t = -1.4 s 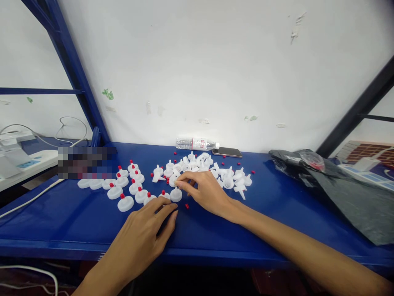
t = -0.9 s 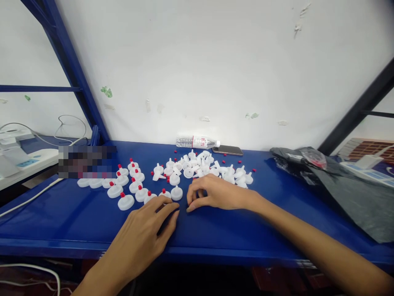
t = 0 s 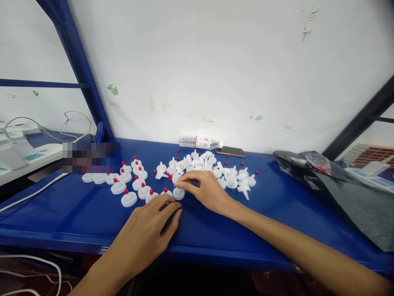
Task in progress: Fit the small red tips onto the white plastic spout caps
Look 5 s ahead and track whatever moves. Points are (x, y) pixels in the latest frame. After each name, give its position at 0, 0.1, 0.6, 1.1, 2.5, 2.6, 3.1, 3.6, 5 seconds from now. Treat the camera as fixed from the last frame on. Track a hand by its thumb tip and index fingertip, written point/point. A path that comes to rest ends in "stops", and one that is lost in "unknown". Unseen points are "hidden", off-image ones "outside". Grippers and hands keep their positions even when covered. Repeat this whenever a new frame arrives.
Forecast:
white spout cap: hidden hidden hidden hidden (179, 209) (178, 207) (173, 201) (171, 199) (184, 210)
left hand: (177, 211)/(183, 209) (176, 211)/(183, 210) (168, 205)/(173, 201) (166, 206)/(171, 209) (179, 211)/(184, 201) (178, 210)/(182, 201) (176, 204)/(178, 195) (171, 198)/(165, 178) (183, 214)/(186, 205)
right hand: (176, 184)/(174, 187) (176, 185)/(174, 189) (161, 175)/(160, 179) (150, 175)/(158, 171) (203, 177)/(197, 177) (202, 176)/(197, 178) (180, 190)/(177, 189) (177, 198)/(172, 189) (192, 211)/(183, 203)

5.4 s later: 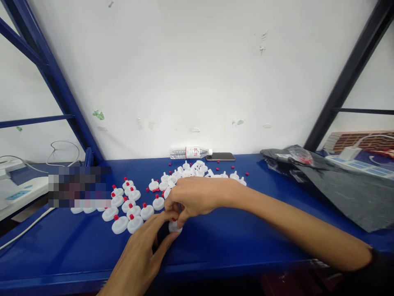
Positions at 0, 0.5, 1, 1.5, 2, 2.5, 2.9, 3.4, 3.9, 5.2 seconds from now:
white spout cap: (175, 227) (174, 226) (178, 190) (146, 176) stops
small red tip: hidden (174, 222) (177, 184) (158, 176) (144, 171) stops
white spout cap: (153, 185) (153, 185) (153, 185) (153, 185) (152, 187) (154, 205) (164, 223) (169, 222) (169, 220) (142, 201)
small red tip: hidden hidden hidden (144, 191) (144, 191) (144, 191) (144, 191) (152, 198) (164, 208) (141, 194)
left hand: (175, 229)/(178, 218) (174, 229)/(177, 209) (165, 226)/(167, 211) (165, 230)/(174, 228) (165, 229)/(174, 229) (159, 219)/(140, 192) (168, 226)/(168, 206) (169, 226)/(171, 208) (171, 226)/(170, 213) (165, 226)/(172, 211)
right hand: (173, 226)/(181, 219) (171, 226)/(179, 220) (175, 187)/(178, 185) (146, 174)/(147, 171) (151, 186)/(154, 181) (147, 201)/(147, 200) (141, 181)/(143, 183) (147, 190)/(147, 190) (169, 209)/(166, 213) (139, 183)/(146, 180)

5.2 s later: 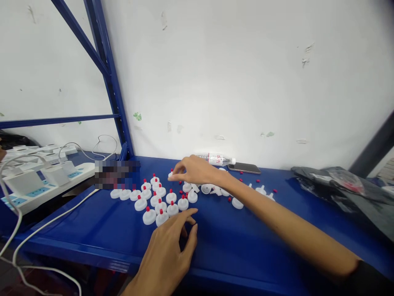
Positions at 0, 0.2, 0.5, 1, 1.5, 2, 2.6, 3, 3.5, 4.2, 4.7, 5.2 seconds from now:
white spout cap: (187, 187) (187, 187) (187, 179) (187, 224) (188, 222) (189, 222) (190, 222) (194, 195) (177, 191) stops
small red tip: hidden hidden hidden (182, 191) (188, 197) (195, 205) (185, 194) (181, 190) (177, 185) stops
white spout cap: (193, 197) (193, 197) (193, 197) (193, 197) (193, 197) (193, 197) (193, 197) (193, 197) (193, 197) (193, 197) (197, 195) (192, 223)
left hand: (192, 226)/(198, 212) (192, 227)/(198, 212) (191, 221)/(183, 194) (194, 224)/(193, 221) (194, 224)/(194, 222) (198, 224)/(195, 213) (199, 224)/(194, 224) (202, 226)/(196, 218) (197, 226)/(201, 235) (193, 222)/(194, 207) (193, 220)/(190, 198) (197, 226)/(197, 208)
right hand: (171, 180)/(175, 179) (184, 183)/(187, 180) (189, 179)/(189, 180) (178, 182)/(181, 186) (186, 187)/(183, 192) (202, 218)/(197, 209) (190, 222)/(192, 224) (190, 189)/(191, 194) (173, 183)/(176, 189) (201, 188)/(199, 191) (201, 190)/(200, 194) (189, 187)/(189, 188)

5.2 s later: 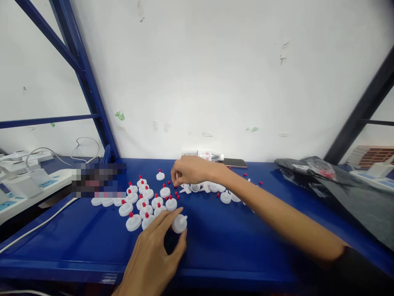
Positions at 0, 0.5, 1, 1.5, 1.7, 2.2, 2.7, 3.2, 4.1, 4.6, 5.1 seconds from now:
white spout cap: (179, 224) (180, 223) (178, 220) (177, 218) (177, 219) (176, 218) (163, 173) (154, 187) stops
small red tip: hidden hidden hidden (176, 199) (175, 207) (167, 183) (162, 166) (153, 180) stops
left hand: (184, 226)/(184, 208) (181, 226)/(183, 206) (185, 224)/(182, 210) (182, 223)/(179, 211) (184, 223)/(180, 211) (181, 222)/(170, 204) (177, 220)/(180, 206) (176, 222)/(179, 208) (182, 221)/(178, 210) (185, 225)/(182, 209) (185, 225)/(183, 210)
right hand: (175, 188)/(176, 188) (181, 192)/(180, 195) (181, 198)/(175, 195) (180, 207)/(178, 204) (176, 212)/(174, 209) (173, 217)/(173, 210) (162, 169)/(163, 167) (154, 181)/(155, 174) (165, 208)/(171, 209) (193, 191)/(190, 191) (198, 192)/(194, 196)

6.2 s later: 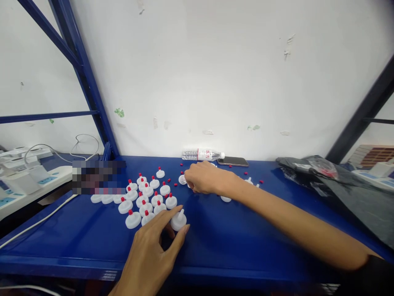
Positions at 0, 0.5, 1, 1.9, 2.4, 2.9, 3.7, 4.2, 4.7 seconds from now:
white spout cap: (179, 220) (178, 221) (174, 217) (168, 174) (157, 181) (159, 184) stops
small red tip: hidden hidden hidden (166, 167) hidden hidden (158, 178) hidden hidden
left hand: (185, 224)/(183, 208) (185, 224)/(183, 207) (178, 217)/(162, 189) (181, 222)/(182, 246) (179, 223)/(181, 246) stops
right hand: (200, 187)/(194, 189) (197, 186)/(194, 190) (174, 205)/(167, 210) (166, 169)/(166, 168) (160, 179)/(161, 177) (161, 179)/(159, 179) (164, 167)/(163, 169) (155, 179)/(157, 178) (158, 179)/(154, 181)

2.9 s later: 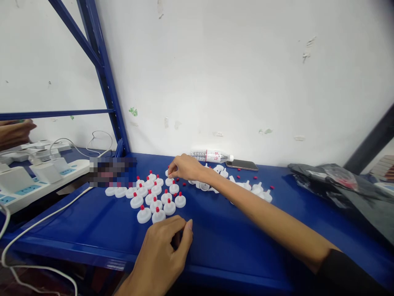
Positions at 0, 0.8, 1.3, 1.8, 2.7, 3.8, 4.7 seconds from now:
right hand: (171, 177)/(169, 177) (175, 166)/(174, 168) (165, 177)/(167, 176) (168, 177)/(164, 179) (166, 179)/(164, 178) (165, 183)/(161, 177) (191, 171)/(191, 171)

